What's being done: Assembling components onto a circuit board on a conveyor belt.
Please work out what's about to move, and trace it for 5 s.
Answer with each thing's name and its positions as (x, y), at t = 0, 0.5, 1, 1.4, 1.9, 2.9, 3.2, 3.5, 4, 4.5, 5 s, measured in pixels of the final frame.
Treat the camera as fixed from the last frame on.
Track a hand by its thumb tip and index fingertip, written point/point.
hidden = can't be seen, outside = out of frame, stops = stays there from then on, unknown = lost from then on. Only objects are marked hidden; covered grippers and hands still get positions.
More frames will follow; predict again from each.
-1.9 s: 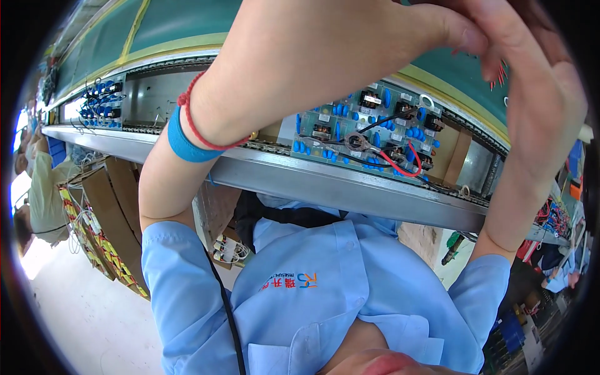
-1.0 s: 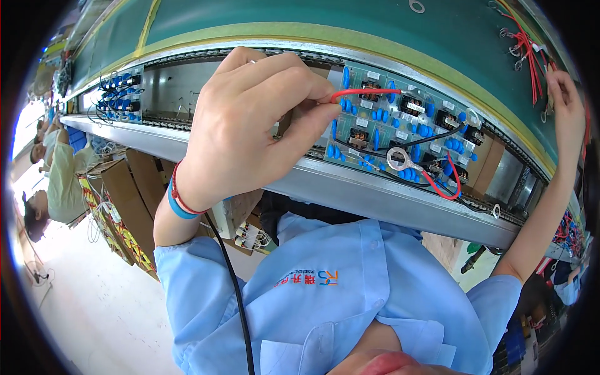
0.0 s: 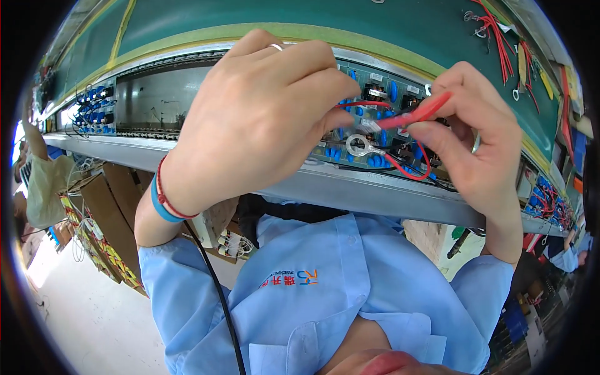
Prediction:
red wire with ring terminal: (367, 104) (369, 117) (368, 112) (370, 115) (379, 128) (342, 124) stops
red wire with ring terminal: (417, 113) (383, 135) (363, 158) stops
red wire with ring terminal: hidden hidden hidden hidden hidden (355, 43) (418, 73) (414, 98) (396, 129) (403, 130) (403, 130)
left hand: (327, 117)/(345, 95) (322, 126)/(345, 105) (316, 105)/(346, 88) (324, 111)/(349, 97) (309, 138)/(350, 114) (241, 70)/(267, 49) (249, 58)/(259, 42) (250, 60)/(260, 45) (247, 49)/(266, 33) outside (395, 77)/(407, 68)
right hand: (421, 133)/(426, 118) (409, 135)/(410, 120) (510, 60)/(507, 51) (509, 39)/(510, 40) (538, 40)/(528, 28) (382, 51)/(377, 37) (368, 104)/(360, 97) (370, 105)/(358, 97) (416, 103)/(378, 98) (511, 48)/(514, 51) (508, 49)/(511, 55)

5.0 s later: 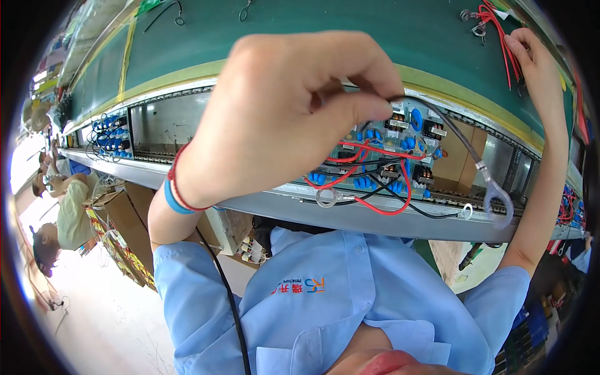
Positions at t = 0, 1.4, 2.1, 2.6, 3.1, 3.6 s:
black wire with ring terminal: (450, 127) (330, 158) stops
red wire with ring terminal: hidden (488, 43) (363, 129) (374, 146) stops
black wire with ring terminal: hidden hidden hidden hidden (221, 12) outside
left hand: (360, 97)/(371, 86) outside outside outside outside outside
right hand: (509, 37)/(514, 43) (497, 55)/(485, 45) (401, 85)/(391, 82) (523, 39)/(522, 31) (538, 55)/(540, 55) (536, 53)/(533, 47)

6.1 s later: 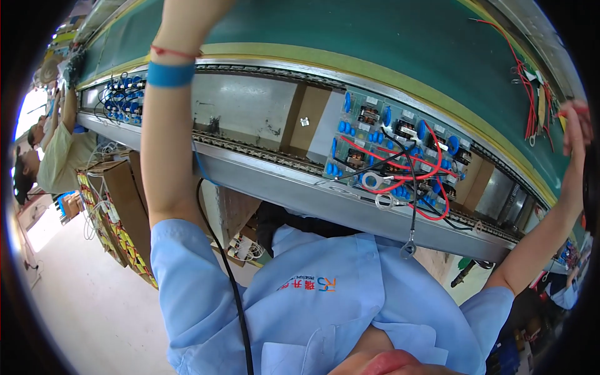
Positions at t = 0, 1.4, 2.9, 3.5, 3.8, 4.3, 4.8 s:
red wire with ring terminal: (572, 112) (429, 152) stops
black wire with ring terminal: hidden (323, 20) (384, 145) (392, 135) (376, 137) hidden hidden
red wire with ring terminal: hidden hidden hidden (516, 46) (376, 31) (358, 86) (356, 91)
left hand: outside outside (328, 121)/(354, 115) (340, 113)/(365, 105) (304, 98)/(341, 86) outside outside
right hand: (570, 114)/(569, 97) (445, 103)/(420, 90) (540, 95)/(542, 97) (516, 48)/(502, 32) (381, 55)/(378, 55) (363, 72)/(363, 67) (361, 74)/(358, 69)

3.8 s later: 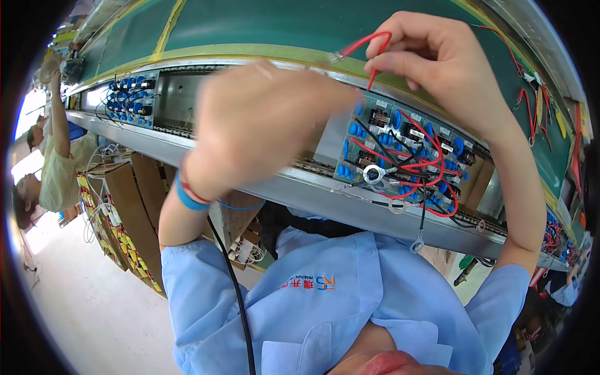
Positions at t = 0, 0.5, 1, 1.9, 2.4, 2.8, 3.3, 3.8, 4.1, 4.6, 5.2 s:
red wire with ring terminal: (377, 37) (358, 95) (354, 101) (399, 131) stops
black wire with ring terminal: hidden hidden hidden hidden hidden outside outside (495, 137) (501, 186) (486, 185) (437, 215)
left hand: (304, 108)/(342, 95) outside outside outside outside outside outside (465, 123)/(472, 112) (468, 146)/(482, 149) (459, 152)/(471, 156) (445, 171)/(456, 168)
right hand: (381, 61)/(378, 60) (362, 78)/(362, 73) (361, 81)/(358, 76) (515, 65)/(507, 45) (531, 90)/(531, 83) (545, 99)/(544, 87) (548, 103)/(549, 98) (551, 107)/(551, 96) (542, 106)/(542, 106) (535, 103)/(536, 99) (543, 110)/(543, 101)

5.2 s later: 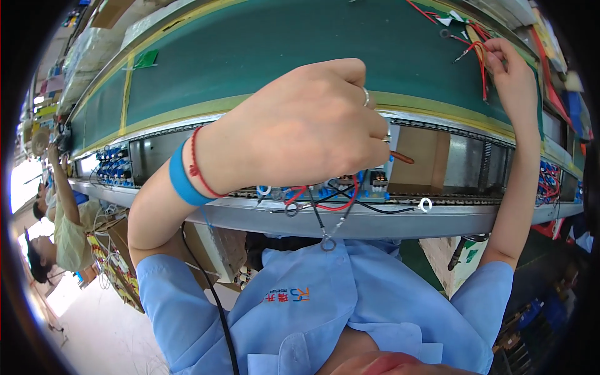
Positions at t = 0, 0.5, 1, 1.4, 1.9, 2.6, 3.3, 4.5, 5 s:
black wire with ring terminal: (351, 204) (340, 180) (335, 196) hidden hidden hidden hidden hidden hidden
red wire with ring terminal: (481, 58) (487, 53) (478, 50) (410, 72) (337, 30) (370, 164) (264, 31) (266, 48) (266, 48)
red wire with ring terminal: (485, 75) (478, 63) (486, 69) (434, 70) (378, 28) (399, 162) (492, 59) (400, 32) (369, 67)
left hand: (348, 158)/(359, 152) (343, 153)/(353, 144) (338, 159)/(367, 148) (382, 75)/(410, 29) (300, 18)/(285, 27) (328, 98)/(325, 100) (243, 12)/(222, 38) unknown
right hand: (489, 52)/(486, 43) (504, 43)/(498, 41) (492, 43)/(483, 27) (433, 46)/(416, 36) (371, 20)/(369, 23) (347, 73)/(355, 118) (484, 16)/(483, 24) (400, 55)/(388, 52) (373, 93)/(365, 85)

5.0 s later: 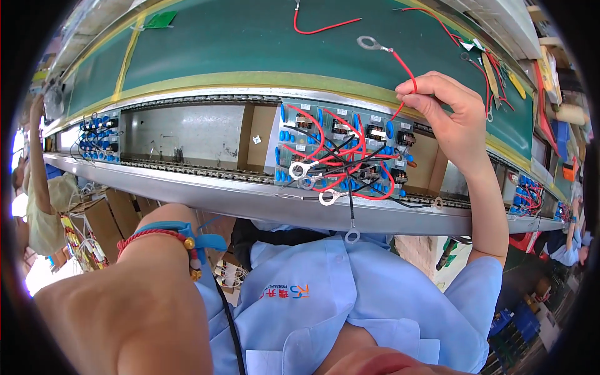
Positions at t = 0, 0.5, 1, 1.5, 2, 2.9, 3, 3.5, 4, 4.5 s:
circuit board with blue capacitors: (344, 150) (344, 150) (344, 150) (358, 117) (453, 144) (515, 183) (515, 183) (522, 186) (530, 192) (537, 193)
circuit board with blue capacitors: (99, 137) (99, 137) (99, 137) (99, 137) (99, 137) (125, 103) (125, 104) (172, 105) (283, 126) (319, 132)
red wire with ring terminal: (409, 73) (373, 118) hidden hidden hidden hidden hidden hidden hidden hidden
right hand: (408, 96)/(403, 88) (418, 118)/(392, 110) (386, 145)/(353, 126) (296, 168)/(281, 152) (397, 167)/(389, 154) (480, 185)/(476, 174) (484, 187)/(480, 176) (497, 196)/(493, 179) (506, 201)/(505, 184) (514, 201)/(516, 185)

